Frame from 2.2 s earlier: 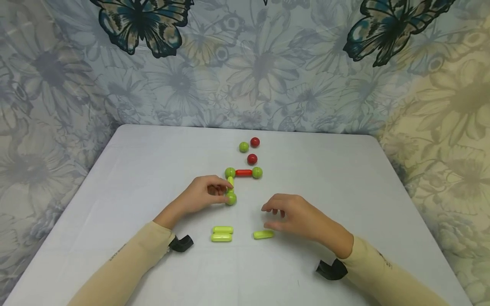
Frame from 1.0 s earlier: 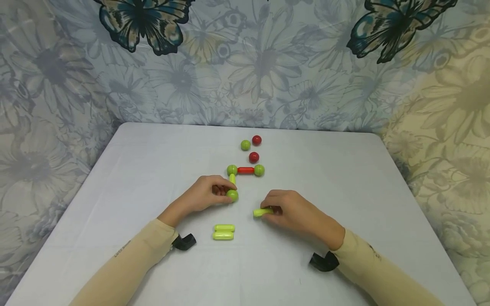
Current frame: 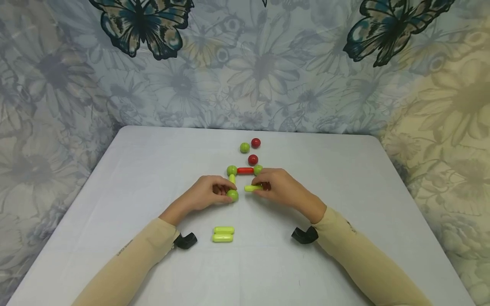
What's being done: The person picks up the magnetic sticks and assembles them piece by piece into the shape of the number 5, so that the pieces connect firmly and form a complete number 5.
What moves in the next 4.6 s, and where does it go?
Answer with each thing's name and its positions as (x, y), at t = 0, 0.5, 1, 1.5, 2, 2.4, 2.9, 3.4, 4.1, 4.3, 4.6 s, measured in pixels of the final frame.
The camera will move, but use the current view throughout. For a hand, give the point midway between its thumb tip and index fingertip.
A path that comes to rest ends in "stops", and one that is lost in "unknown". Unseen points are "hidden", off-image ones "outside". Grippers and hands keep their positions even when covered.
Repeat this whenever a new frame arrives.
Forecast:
right hand: (259, 192) (257, 193) (254, 197) (252, 197) (252, 197) (252, 197) (257, 187) (266, 166) (259, 160) stops

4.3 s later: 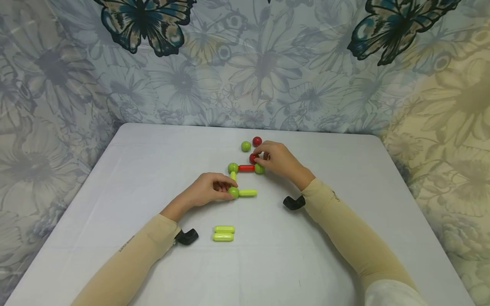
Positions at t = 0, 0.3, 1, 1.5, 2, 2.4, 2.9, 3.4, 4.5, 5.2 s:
red magnetic ball: (254, 158) (254, 157) (253, 156) (256, 154) (260, 155) (264, 159) (266, 168) (264, 178) (262, 183) (260, 183)
right hand: (260, 159) (260, 157) (259, 155) (261, 154) (265, 155) (270, 159) (273, 169) (270, 179) stops

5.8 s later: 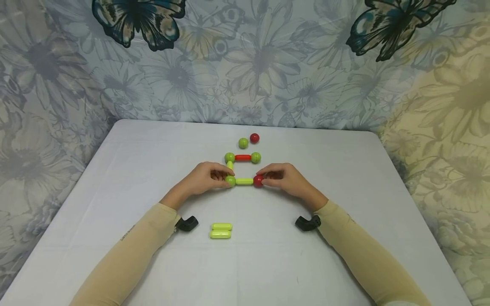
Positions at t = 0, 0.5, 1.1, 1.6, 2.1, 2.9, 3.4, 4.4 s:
lime green magnetic stick: (221, 227) (221, 227) (221, 227) (223, 226) (224, 221) (229, 216) (239, 203) (254, 198)
left hand: (238, 181) (233, 187) (227, 228) (228, 226) (230, 223) (235, 217) (245, 206) (261, 200)

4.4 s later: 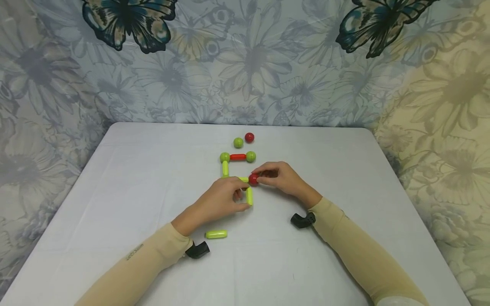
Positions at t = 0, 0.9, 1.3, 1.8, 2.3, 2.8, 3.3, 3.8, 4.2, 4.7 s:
left hand: (256, 198) (262, 196) (262, 196) (261, 196) (263, 194) stops

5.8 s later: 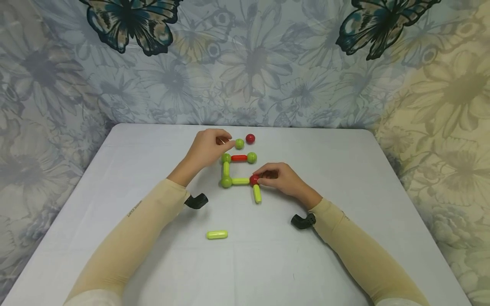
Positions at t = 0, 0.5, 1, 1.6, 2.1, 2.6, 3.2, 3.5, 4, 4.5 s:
green magnetic ball: (240, 144) (240, 144) (240, 144) (239, 144) (240, 143) (240, 144) (241, 148) (239, 154) (241, 165) (244, 176)
left hand: (240, 142) (238, 134) (243, 140) (245, 141) (248, 141) (246, 142) (248, 147) (247, 153) (248, 165) (251, 176)

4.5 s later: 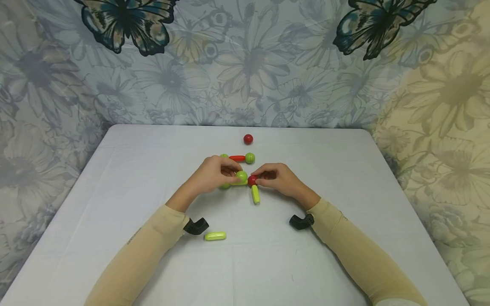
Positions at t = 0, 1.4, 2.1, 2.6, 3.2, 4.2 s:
green magnetic ball: (241, 177) (255, 205) (258, 209) stops
left hand: (248, 177) (262, 206) (264, 207) (267, 210) (268, 210) (238, 183)

